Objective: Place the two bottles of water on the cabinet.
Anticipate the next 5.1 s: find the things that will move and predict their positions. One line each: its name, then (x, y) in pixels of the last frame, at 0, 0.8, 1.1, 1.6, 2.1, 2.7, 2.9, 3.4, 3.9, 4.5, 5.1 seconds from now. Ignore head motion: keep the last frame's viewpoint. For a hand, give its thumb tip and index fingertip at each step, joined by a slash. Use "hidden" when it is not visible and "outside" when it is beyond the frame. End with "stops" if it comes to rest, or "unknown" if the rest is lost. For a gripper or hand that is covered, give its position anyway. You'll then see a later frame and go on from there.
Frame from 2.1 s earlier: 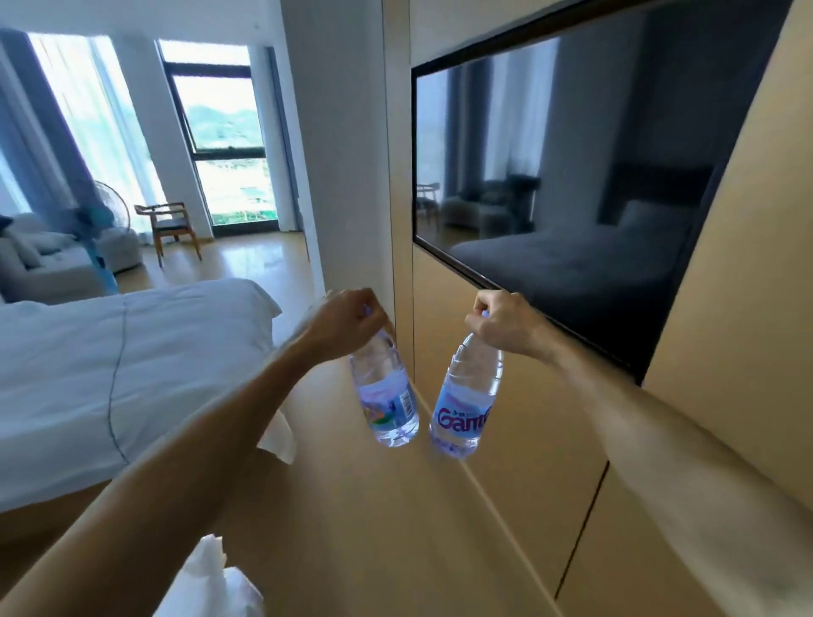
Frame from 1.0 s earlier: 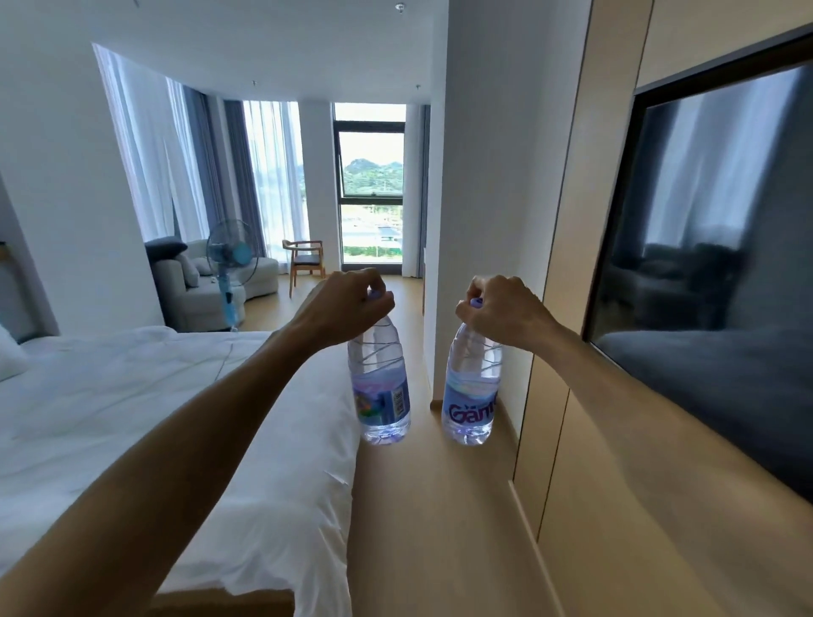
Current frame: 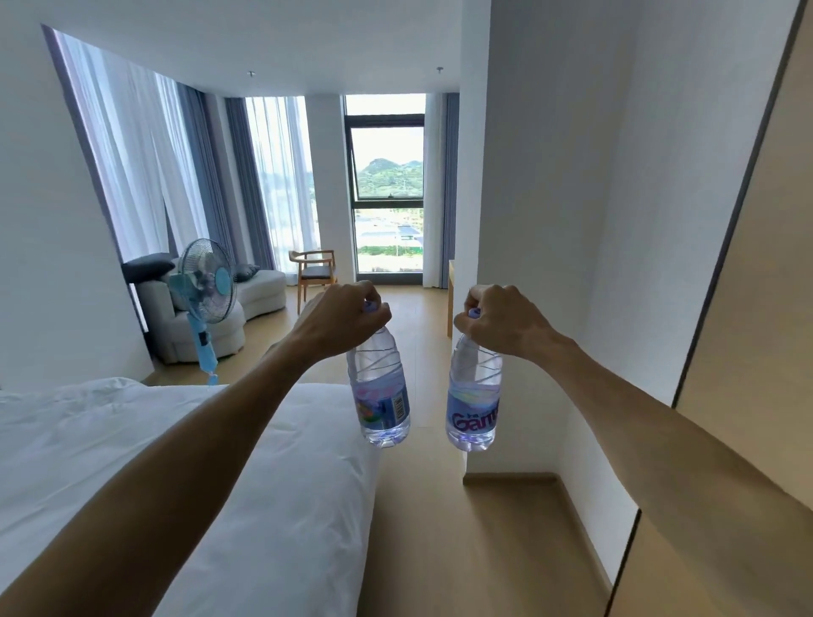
clear water bottle with blue label: (379, 382) (380, 277) (379, 264) (378, 244) (375, 239) (383, 231) (388, 226) (396, 225) (416, 223) (448, 225) (478, 236)
clear water bottle with blue label: (474, 388) (431, 288) (423, 275) (410, 252) (404, 247) (407, 237) (410, 233) (417, 231) (435, 228) (463, 232) (482, 237)
left hand: (388, 307)/(377, 312) (383, 241)/(378, 244) (381, 233)/(377, 236) (379, 220)/(375, 222) (378, 221)/(375, 223) (386, 216)/(384, 218) (389, 213)/(387, 214) (399, 213)/(397, 215) (419, 212)/(418, 214) (452, 217)/(450, 218) (485, 230)/(483, 230)
right hand: (459, 319)/(469, 320) (424, 248)/(428, 249) (417, 240)/(421, 240) (405, 224)/(408, 225) (398, 224)/(401, 225) (403, 218)/(405, 219) (406, 216)/(408, 217) (415, 216)/(417, 216) (435, 216)/(437, 217) (466, 222)/(467, 223) (491, 233)/(491, 233)

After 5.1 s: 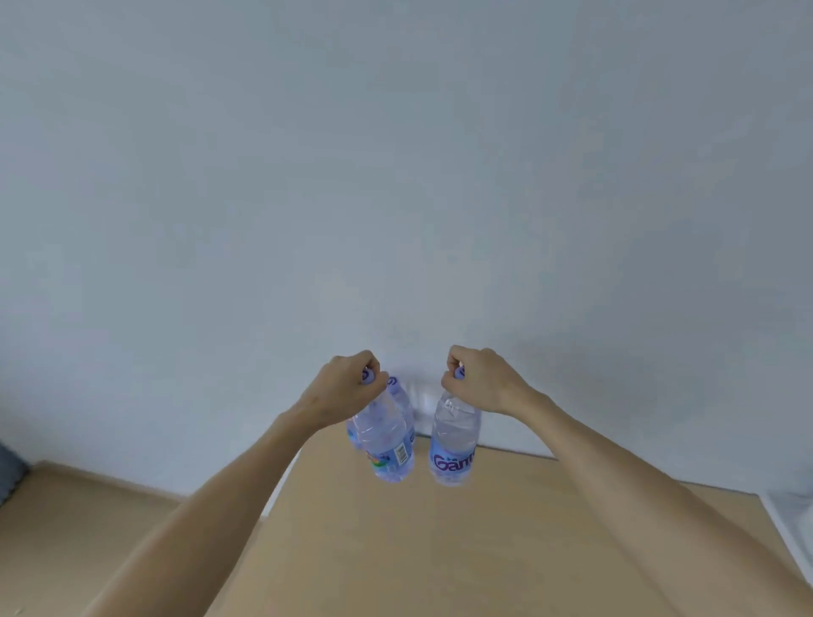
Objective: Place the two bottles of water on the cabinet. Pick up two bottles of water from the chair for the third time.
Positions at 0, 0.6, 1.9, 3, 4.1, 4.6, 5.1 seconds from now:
clear water bottle with blue label: (382, 433) (423, 432) (430, 430) (423, 396) hidden hidden hidden
clear water bottle with blue label: (455, 435) (479, 436) (469, 433) (455, 411) hidden hidden hidden
left hand: (379, 376)/(366, 384) (437, 396)/(429, 394) (424, 455)/(418, 461) (433, 419)/(423, 428) unknown
right hand: (452, 378)/(460, 380) (478, 398)/(491, 402) (475, 465)/(475, 448) (511, 449)/(512, 455) unknown

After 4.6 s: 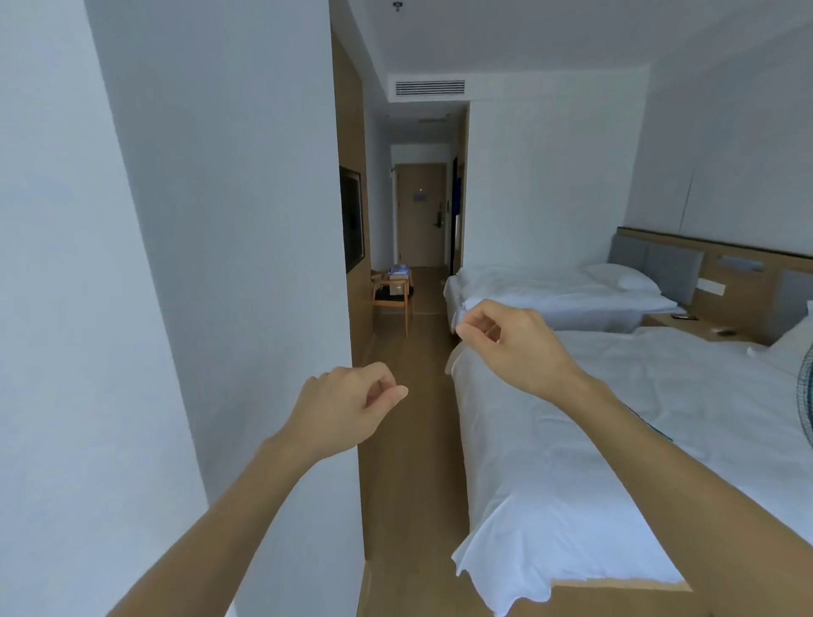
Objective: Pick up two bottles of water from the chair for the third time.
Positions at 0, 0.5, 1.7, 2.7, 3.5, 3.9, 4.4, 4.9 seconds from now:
left hand: (404, 386)/(390, 393) (427, 297)/(419, 301) (419, 247)/(416, 250) (412, 239)/(411, 239) (415, 237)/(414, 236) (420, 235)/(419, 234) (416, 238)/(414, 237) (414, 241)/(412, 240)
right hand: (462, 325)/(465, 334) (467, 259)/(469, 264) (434, 231)/(434, 233) (425, 227)/(426, 228) (424, 229)/(425, 230) (425, 229)/(426, 229) (421, 232)/(422, 233) (417, 235)/(417, 236)

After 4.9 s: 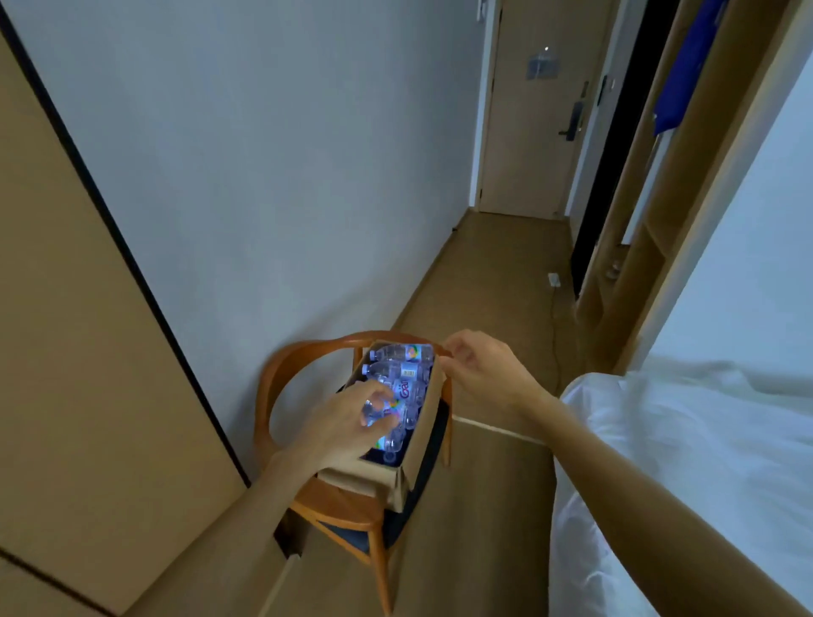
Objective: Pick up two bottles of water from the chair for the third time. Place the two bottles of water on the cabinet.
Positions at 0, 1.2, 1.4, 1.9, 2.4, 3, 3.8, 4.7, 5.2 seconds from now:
clear water bottle with colorful label: hidden (367, 415) (369, 419) (369, 424) (373, 411) (376, 415) (345, 414) outside hidden
clear water bottle with colorful label: hidden (384, 406) (384, 406) (384, 406) (384, 406) (387, 402) (352, 382) (65, 490) hidden
left hand: (399, 416)/(396, 398) (336, 402)/(330, 408) (339, 403)/(326, 408) (341, 408)/(325, 418) (342, 399)/(339, 412) (340, 415)/(342, 422) (315, 421)/(317, 426) unknown
right hand: (440, 358)/(444, 353) (350, 337)/(349, 338) (350, 349)/(349, 351) (353, 354)/(354, 357) (345, 385)/(350, 385) (347, 400)/(349, 395) (316, 378)/(322, 374) outside unknown

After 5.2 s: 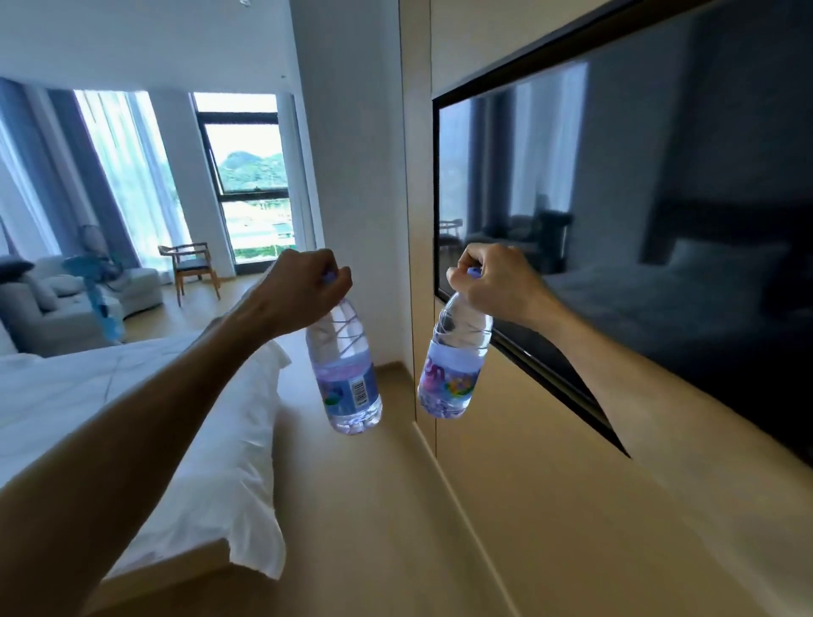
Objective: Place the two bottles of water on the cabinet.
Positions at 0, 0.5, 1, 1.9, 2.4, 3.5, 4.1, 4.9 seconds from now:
clear water bottle with colorful label: (343, 363) (307, 286) (271, 250) (273, 228) (260, 224) (244, 217) (239, 211) (260, 207)
clear water bottle with colorful label: (455, 352) (380, 275) (323, 239) (311, 223) (291, 218) (269, 216) (262, 210) (278, 207)
left hand: (346, 270)/(334, 285) (297, 223)/(291, 236) (266, 210)/(262, 216) (266, 200)/(263, 205) (255, 201)/(253, 205) (238, 200)/(237, 204) (235, 197)/(234, 200) (257, 195)/(256, 198)
right hand: (452, 273)/(465, 286) (371, 227)/(376, 234) (321, 208)/(324, 212) (306, 200)/(307, 202) (287, 200)/(288, 202) (265, 201)/(266, 202) (261, 199)/(262, 199) (279, 199)/(279, 200)

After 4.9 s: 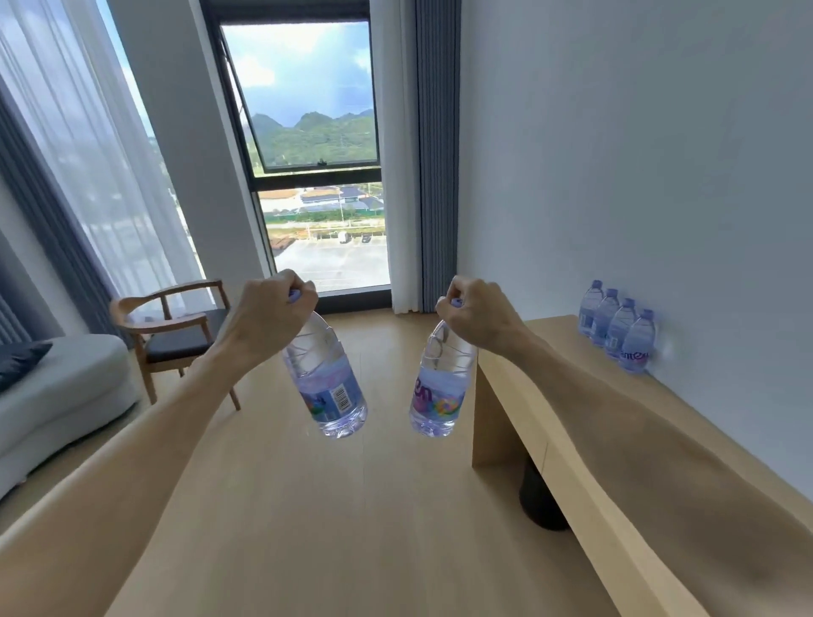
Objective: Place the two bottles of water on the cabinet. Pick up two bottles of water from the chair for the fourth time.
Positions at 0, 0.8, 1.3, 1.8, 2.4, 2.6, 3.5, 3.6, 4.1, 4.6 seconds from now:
clear water bottle with colorful label: (324, 373) (502, 280) (588, 294) (642, 328) (656, 344) (657, 345) (661, 360) stops
clear water bottle with colorful label: (442, 375) (564, 301) (638, 310) (668, 335) (679, 350) (676, 347) (683, 371) stops
left hand: (308, 284)/(300, 306) (504, 234)/(493, 241) (600, 256)/(586, 256) (664, 304)/(656, 304) (679, 328)/(674, 327) (676, 329)/(681, 327) (635, 364)/(638, 368) (637, 363)/(638, 367) (639, 329)/(639, 332) (703, 285)/(704, 285)
right hand: (440, 303)/(450, 311) (585, 262)/(589, 268) (667, 281)/(671, 287) (700, 326)/(702, 329) (691, 341)/(705, 347) (680, 336)/(696, 343) (670, 386)/(683, 386) (670, 385)/(684, 387) (672, 368)/(679, 377) (709, 340)/(721, 352)

